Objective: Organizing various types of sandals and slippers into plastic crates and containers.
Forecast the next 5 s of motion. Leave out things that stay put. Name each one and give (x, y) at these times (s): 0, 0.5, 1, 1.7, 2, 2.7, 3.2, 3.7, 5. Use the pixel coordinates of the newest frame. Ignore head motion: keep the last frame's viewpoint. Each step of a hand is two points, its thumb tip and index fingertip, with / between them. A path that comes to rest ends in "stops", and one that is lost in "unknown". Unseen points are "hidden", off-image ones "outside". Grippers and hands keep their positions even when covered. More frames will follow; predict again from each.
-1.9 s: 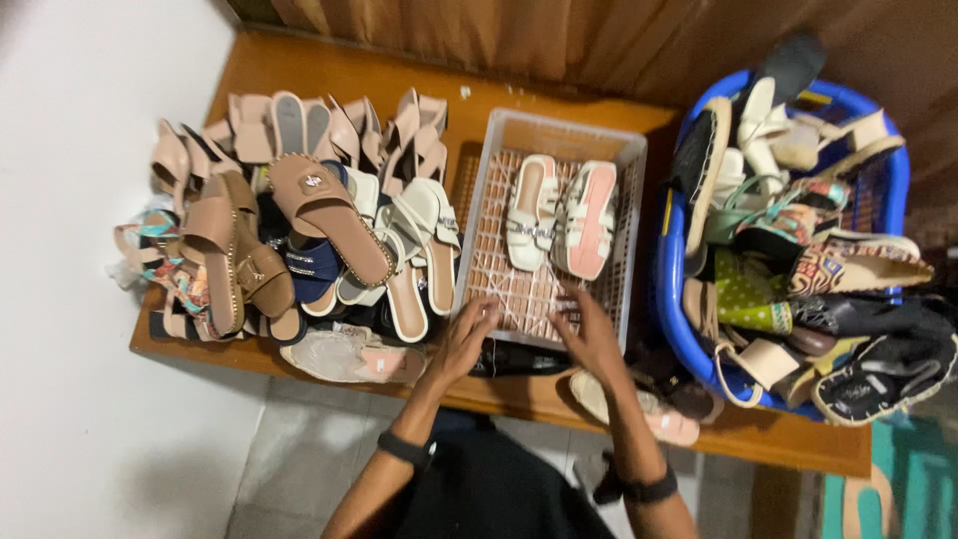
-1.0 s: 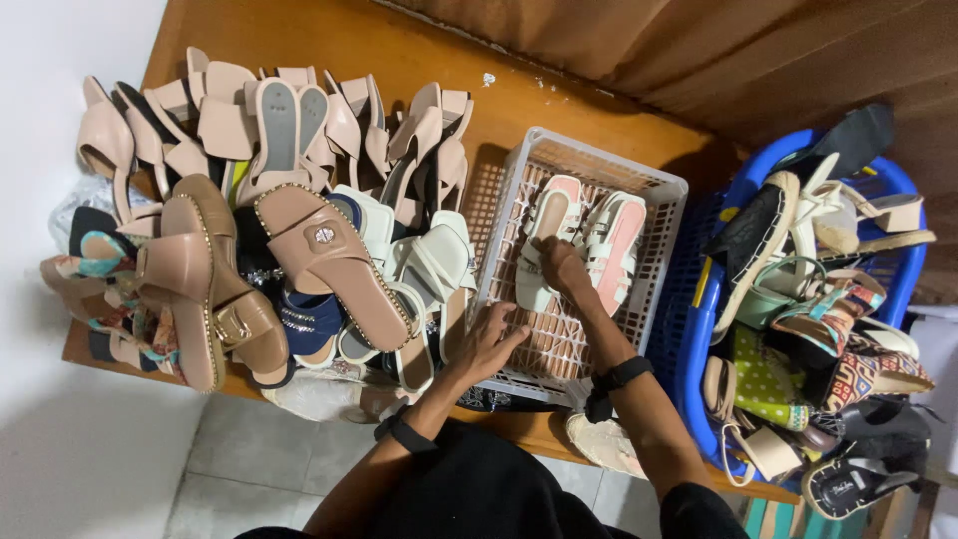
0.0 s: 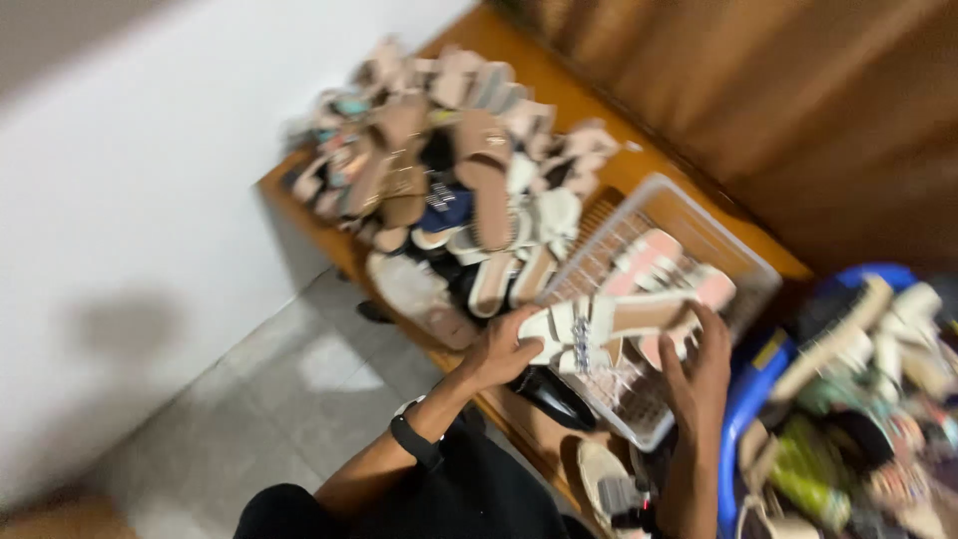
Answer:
cream slide sandal with jeweled strap: (606, 328) (470, 399) outside outside outside outside outside outside hidden
left hand: (539, 339)/(546, 310) (407, 463)/(404, 439) outside outside outside outside outside outside outside
right hand: (660, 339)/(688, 306) (527, 380)/(527, 347) (322, 499)/(308, 469) outside outside outside outside outside outside

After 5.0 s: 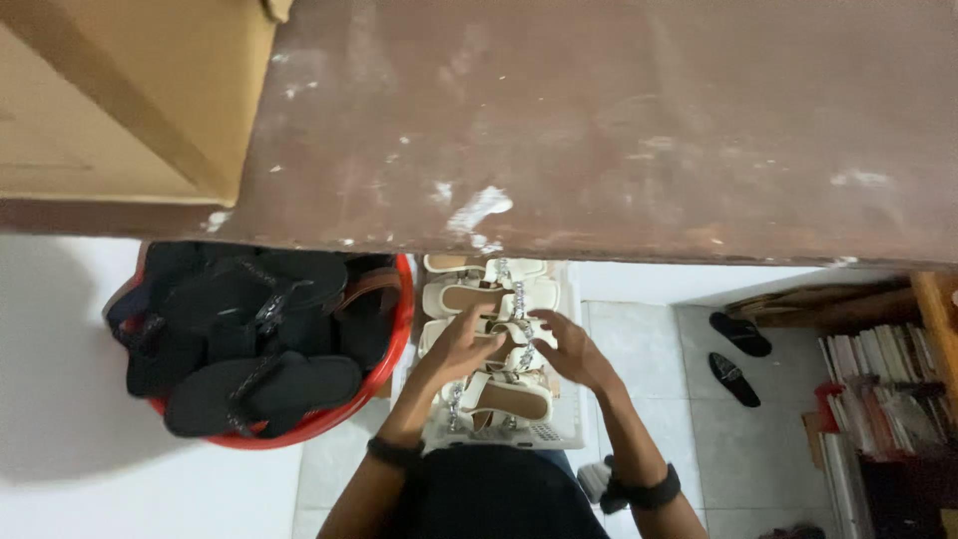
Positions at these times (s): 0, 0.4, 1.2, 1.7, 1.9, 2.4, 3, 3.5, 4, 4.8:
left hand: (503, 338)/(491, 305) (499, 384)/(493, 352) outside/(875, 521) outside outside outside outside outside outside outside
right hand: (531, 340)/(530, 311) (594, 389)/(590, 359) outside outside outside outside outside outside outside outside

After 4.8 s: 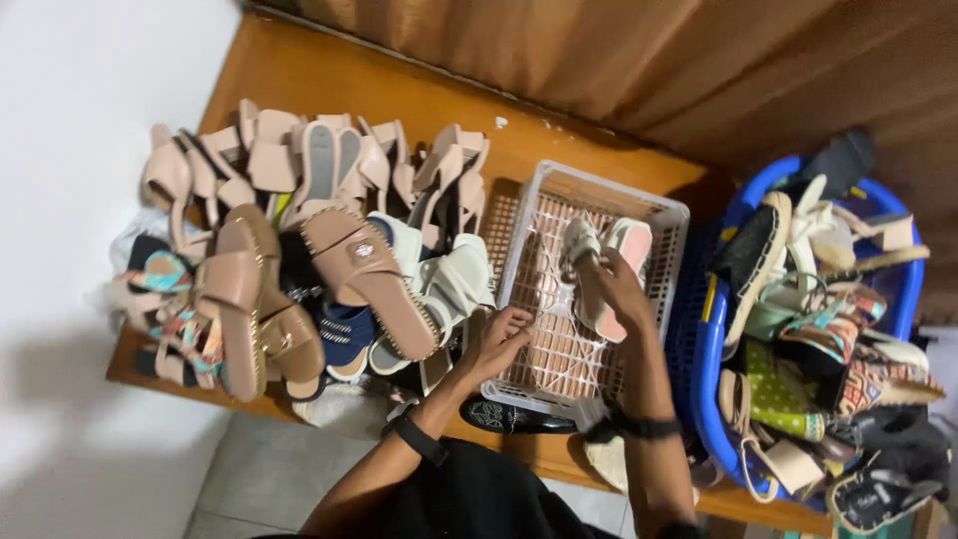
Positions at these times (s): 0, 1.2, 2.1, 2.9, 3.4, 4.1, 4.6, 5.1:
cream slide sandal with jeweled strap: (587, 277) outside outside outside outside outside outside outside
left hand: (531, 331)/(527, 318) outside outside outside outside outside outside outside
right hand: (591, 262)/(591, 254) outside outside outside outside outside outside outside

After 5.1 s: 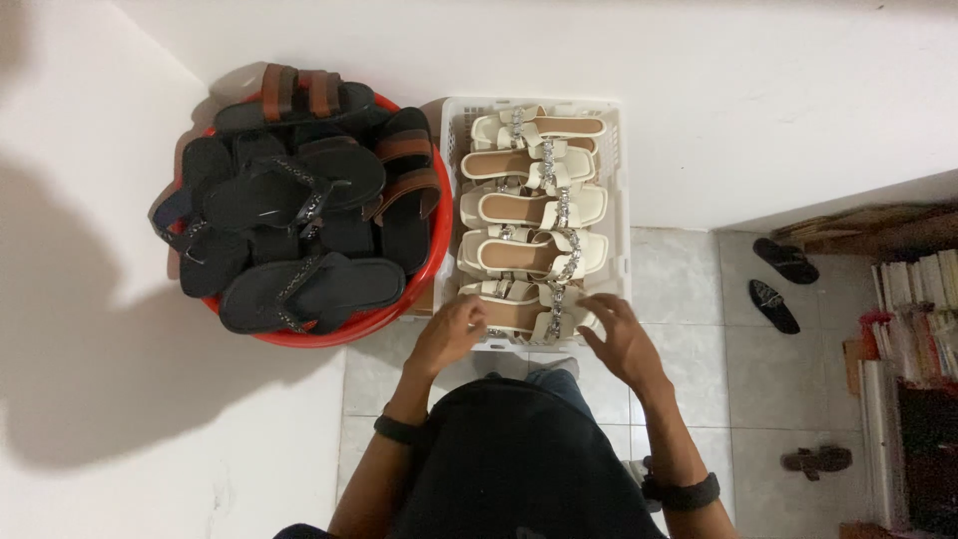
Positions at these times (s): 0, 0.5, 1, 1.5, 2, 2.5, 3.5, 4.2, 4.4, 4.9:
cream slide sandal with jeweled strap: (531, 316) (537, 311) (563, 350) stops
left hand: (484, 324)/(480, 314) (514, 347)/(504, 310) (558, 341)/(556, 308) (725, 373)/(723, 341) outside outside outside outside outside outside
right hand: (578, 331)/(581, 301) (572, 340)/(551, 306) (633, 340)/(624, 310) (805, 400)/(800, 369) outside outside outside outside outside outside

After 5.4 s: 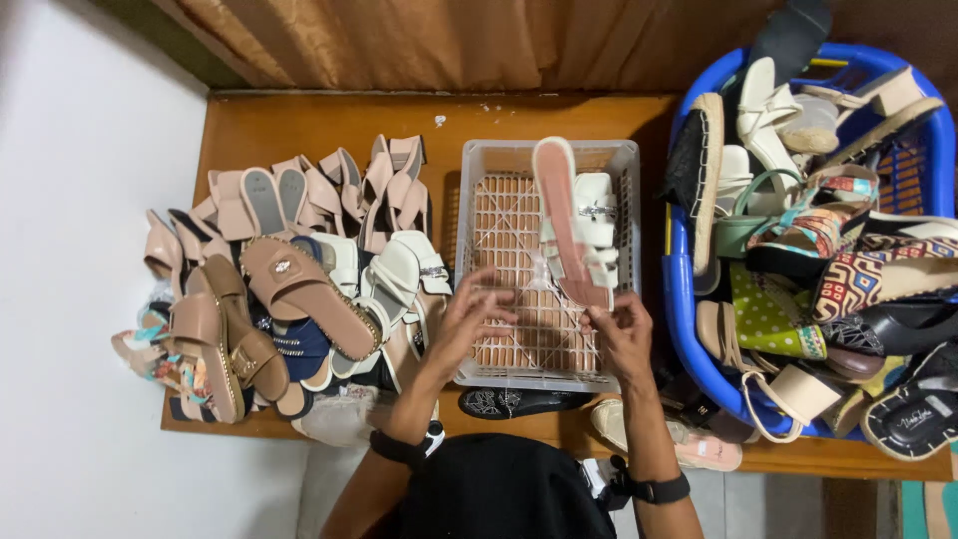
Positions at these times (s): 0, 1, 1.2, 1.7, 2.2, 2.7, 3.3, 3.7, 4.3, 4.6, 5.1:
cream slide sandal with jeweled strap: (570, 228) (432, 466) (381, 535) outside outside outside outside outside outside outside outside
left hand: (489, 293)/(492, 268) (388, 522)/(386, 485) outside outside outside outside outside outside outside outside outside
right hand: (592, 313)/(604, 310) (483, 417)/(486, 401) (416, 477)/(414, 461) outside outside outside outside outside outside outside outside

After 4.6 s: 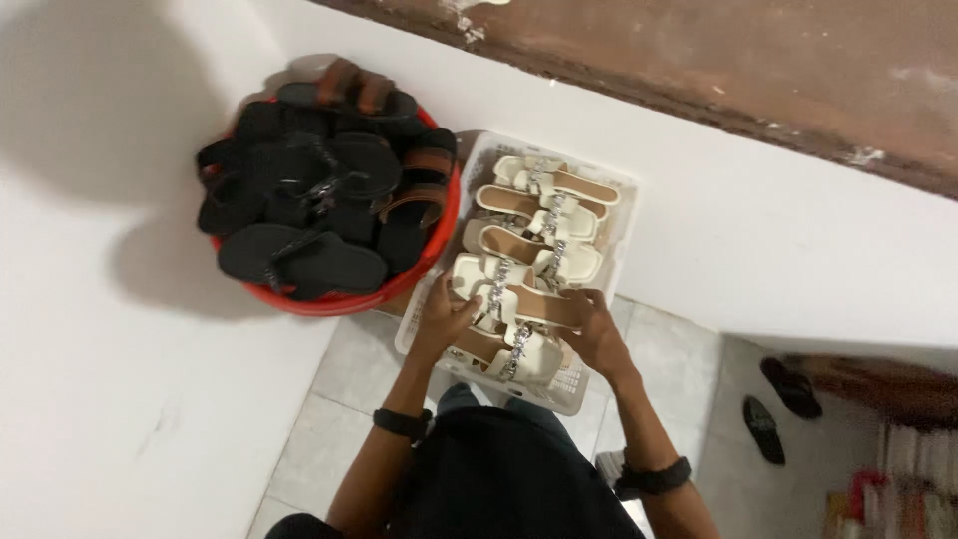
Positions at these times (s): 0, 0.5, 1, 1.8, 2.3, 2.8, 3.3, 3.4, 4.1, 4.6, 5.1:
cream slide sandal with jeweled strap: (516, 296) (506, 300) (503, 293) (512, 300) (507, 319) (507, 319) (507, 319) (507, 319) hidden hidden hidden
left hand: (478, 297)/(457, 268) (470, 309)/(470, 284) (486, 345)/(496, 300) (494, 349)/(502, 304) (490, 296)/(501, 270) (577, 395)/(598, 362) outside outside outside outside outside
right hand: (556, 331)/(563, 292) (534, 335)/(548, 300) (496, 342)/(525, 313) (492, 349)/(529, 316) (558, 357)/(595, 330) (646, 450)/(678, 425) outside outside outside outside outside

